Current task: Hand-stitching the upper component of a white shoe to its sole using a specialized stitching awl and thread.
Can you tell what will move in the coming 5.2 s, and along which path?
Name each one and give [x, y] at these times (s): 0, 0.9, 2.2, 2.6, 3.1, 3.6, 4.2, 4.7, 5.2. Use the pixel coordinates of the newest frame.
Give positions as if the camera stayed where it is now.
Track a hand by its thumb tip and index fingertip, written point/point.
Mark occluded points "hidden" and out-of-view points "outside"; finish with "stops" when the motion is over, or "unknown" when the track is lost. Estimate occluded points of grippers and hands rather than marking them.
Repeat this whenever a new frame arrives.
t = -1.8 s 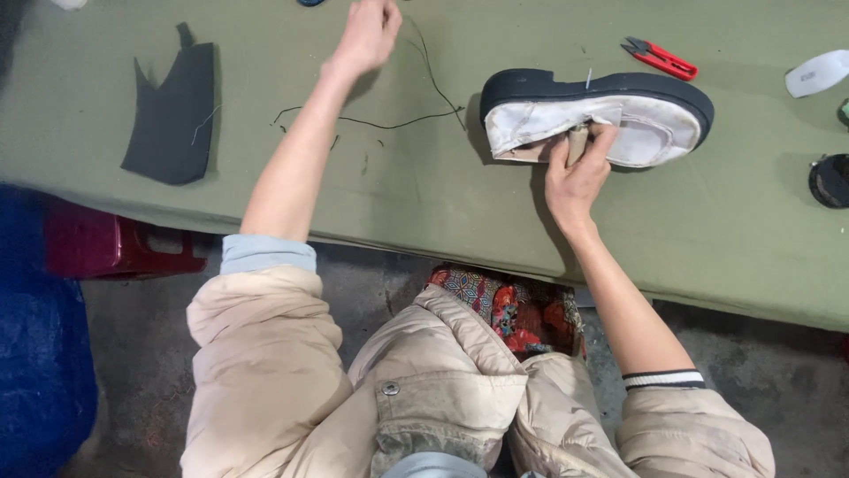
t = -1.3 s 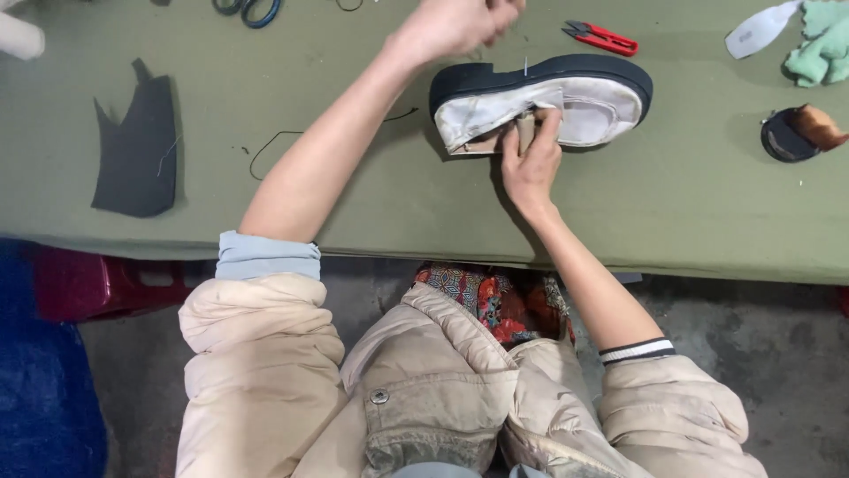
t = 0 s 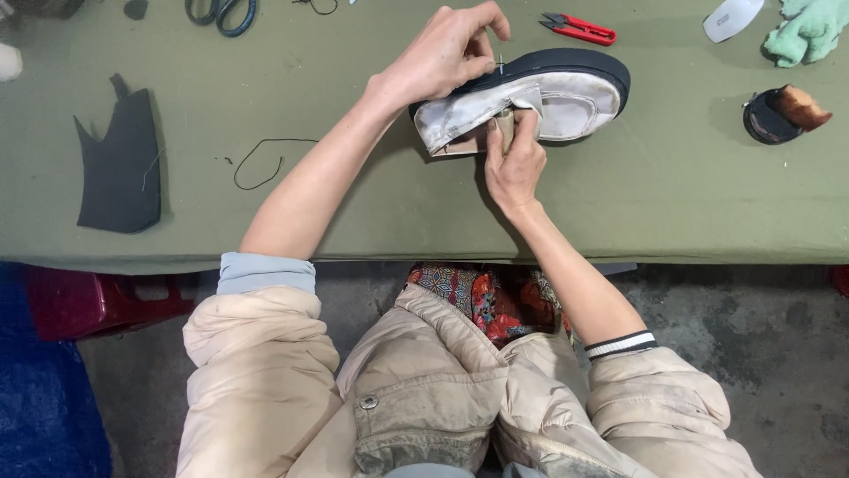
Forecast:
white shoe with black sole: [520, 101] [518, 101] [516, 103] [516, 99] [517, 101] [514, 106] [507, 109] stops
wooden-handled stitching awl: [504, 127] [501, 128] [503, 126] [504, 125] [504, 126] [506, 135] [509, 147] stops
black stitching thread: [492, 65] [492, 62] [485, 44] [495, 40] [492, 46] [486, 51] [484, 38] [460, 38] [421, 27]
left hand: [486, 63]/[501, 42] [494, 67]/[515, 59] [485, 31]/[475, 34] [496, 26]/[490, 25] [489, 31]/[477, 35] [482, 40]/[463, 36] [487, 32]/[467, 28] [440, 21]/[435, 22] outside
right hand: [497, 125]/[512, 123] [493, 126]/[510, 122] [494, 127]/[510, 127] [494, 124]/[512, 124] [496, 127]/[511, 126] [496, 149]/[507, 135] [488, 41]/[507, 9] [481, 58]/[496, 66] [483, 58]/[496, 70]

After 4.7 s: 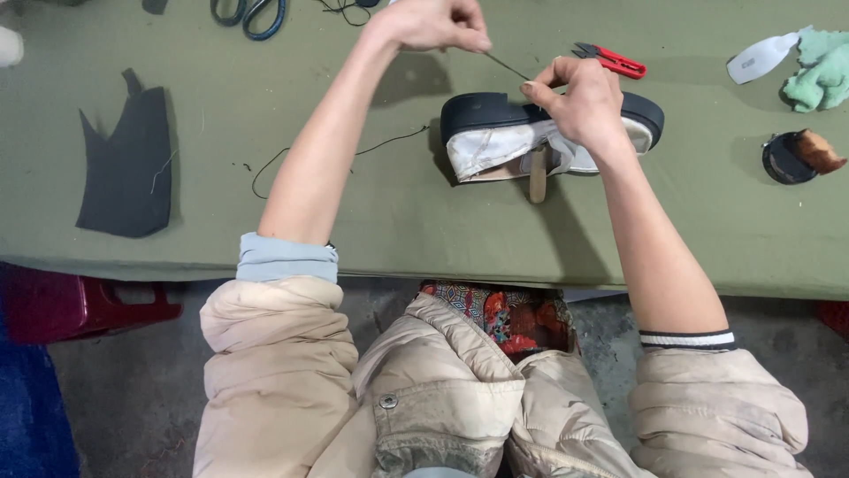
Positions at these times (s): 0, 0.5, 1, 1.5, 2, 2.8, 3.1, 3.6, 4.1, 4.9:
white shoe with black sole: [547, 135] [550, 138] [550, 137] [558, 141] [561, 142] [573, 130] [573, 117] stops
wooden-handled stitching awl: [537, 173] [537, 173] [537, 173] [537, 173] [537, 173] [544, 147] [547, 132] stops
black stitching thread: [505, 65] [465, 51] [445, 89] [526, 86] [536, 93] [538, 75] [536, 62] stops
left hand: [487, 48]/[481, 47] [408, 10]/[408, 18] [455, 31]/[473, 16] [516, 88]/[531, 88] [519, 87]/[528, 92] [518, 73]/[532, 73] [515, 60]/[529, 58] [501, 67]/[530, 59] [512, 61]/[535, 69] [517, 68]/[536, 59]
right hand: [525, 86]/[539, 95] [527, 86]/[539, 99] [528, 88]/[540, 99] [526, 83]/[546, 102] [615, 110]/[591, 135] [543, 157]/[562, 144] [549, 146]/[563, 119] [554, 139]/[565, 104] [556, 141]/[565, 108] [554, 141]/[565, 128]

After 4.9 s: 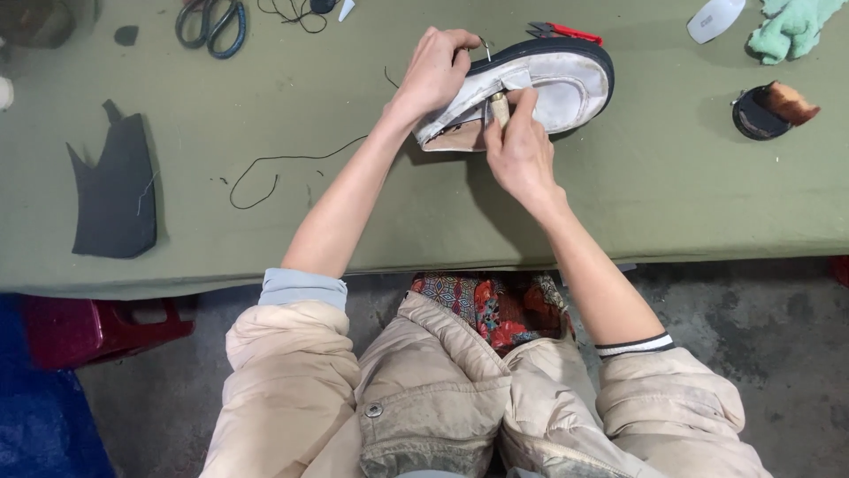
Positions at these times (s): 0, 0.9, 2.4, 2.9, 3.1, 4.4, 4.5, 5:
left hand: [458, 54]/[478, 43] [477, 39]/[463, 46] [477, 55]/[510, 31] [480, 54]/[500, 44] [480, 45]/[496, 45] [481, 46]/[495, 48] [482, 47]/[495, 48] [485, 50]/[486, 50]

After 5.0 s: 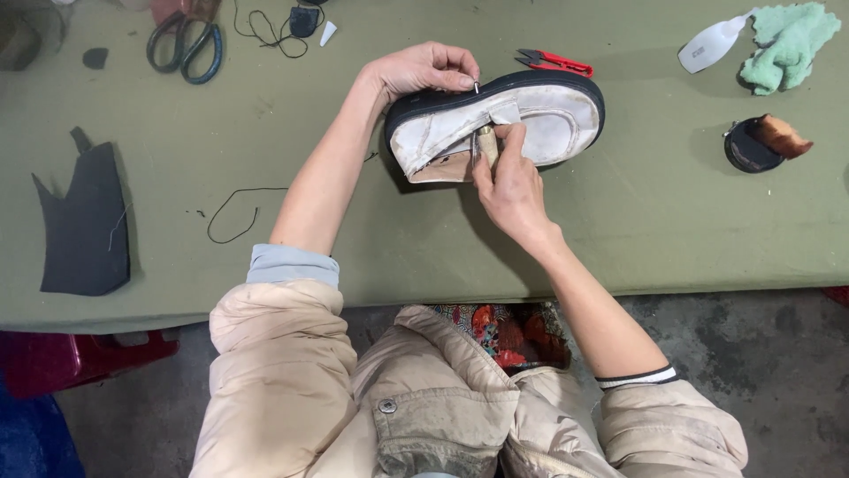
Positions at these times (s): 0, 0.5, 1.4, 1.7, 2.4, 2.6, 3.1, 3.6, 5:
wooden-handled stitching awl: [487, 142] [486, 142] [487, 142] [487, 140] [488, 142] [489, 142] [492, 131] [494, 121] [484, 124]
black stitching thread: [475, 82] [474, 79] [473, 78] [473, 78] [469, 76] [468, 75] [469, 69] [470, 72] [461, 65]
left hand: [473, 84]/[474, 83] [473, 87]/[471, 86] [472, 88]/[479, 89] [471, 86]/[472, 87] [463, 73]/[450, 84] [458, 68]/[442, 89] [446, 54]/[439, 66] [449, 49]/[443, 55] [435, 39]/[426, 31]
right hand: [482, 157]/[495, 141] [482, 156]/[495, 142] [482, 157]/[495, 144] [483, 155]/[496, 141] [484, 156]/[497, 141] [485, 156]/[498, 142] [488, 140]/[508, 145] [487, 120]/[488, 138] [475, 139]/[500, 138]

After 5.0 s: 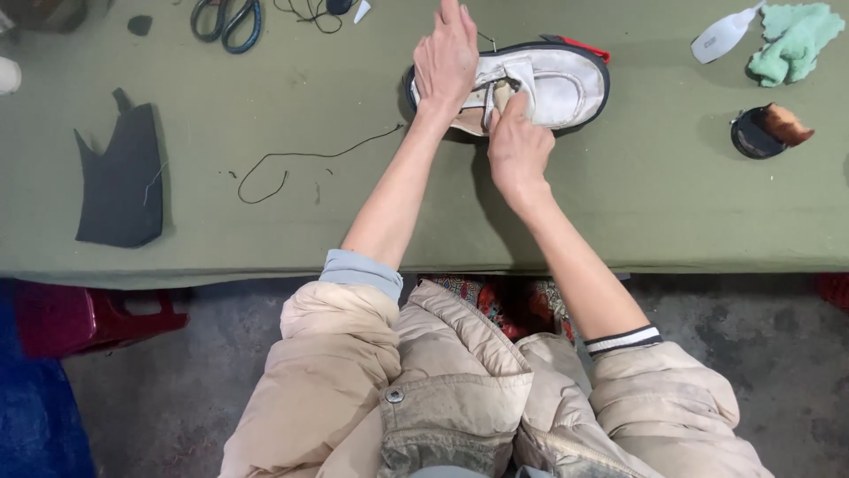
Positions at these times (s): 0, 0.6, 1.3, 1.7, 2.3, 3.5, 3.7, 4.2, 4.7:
wooden-handled stitching awl: [503, 97] [506, 104] [509, 106] [508, 114] [506, 120] [524, 137] [532, 144] [612, 127] [621, 148]
left hand: [464, 13]/[455, 6] [466, 15]/[460, 17] [470, 13]/[462, 24] [472, 17]/[464, 27] [469, 18]/[461, 31] [459, 14]/[451, 30] [458, 16]/[451, 18] [460, 21]/[453, 20] [457, 22]/[450, 34]
right hand: [494, 111]/[518, 110] [500, 120]/[518, 125] [507, 117]/[503, 138] [502, 131]/[517, 139] [498, 139]/[515, 147] [518, 147]/[520, 161] [526, 148]/[508, 163] [598, 138]/[620, 99] [498, 94]/[505, 91]

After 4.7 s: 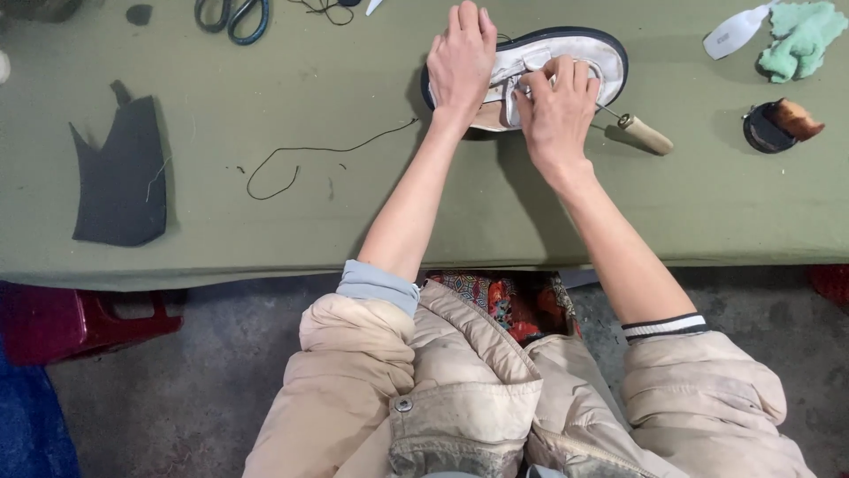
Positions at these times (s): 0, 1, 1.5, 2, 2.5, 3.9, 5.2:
white shoe with black sole: [524, 80] [529, 81] [534, 81] [540, 85] [538, 88] stops
black stitching thread: [504, 37] [502, 39] [496, 41] [490, 43] [494, 29] [474, 36] [476, 46]
left hand: [482, 15]/[473, 27] [485, 13]/[465, 35] [479, 13]/[463, 37] [468, 3]/[459, 44] [463, 26]/[468, 36] [418, 17]/[413, 1] [416, 28]/[410, 19]
right hand: [521, 89]/[529, 86] [530, 63]/[531, 72] [540, 78]/[543, 95] [539, 99]/[531, 95] [535, 96]/[528, 93] [547, 97]/[529, 91] [570, 102]/[546, 100]

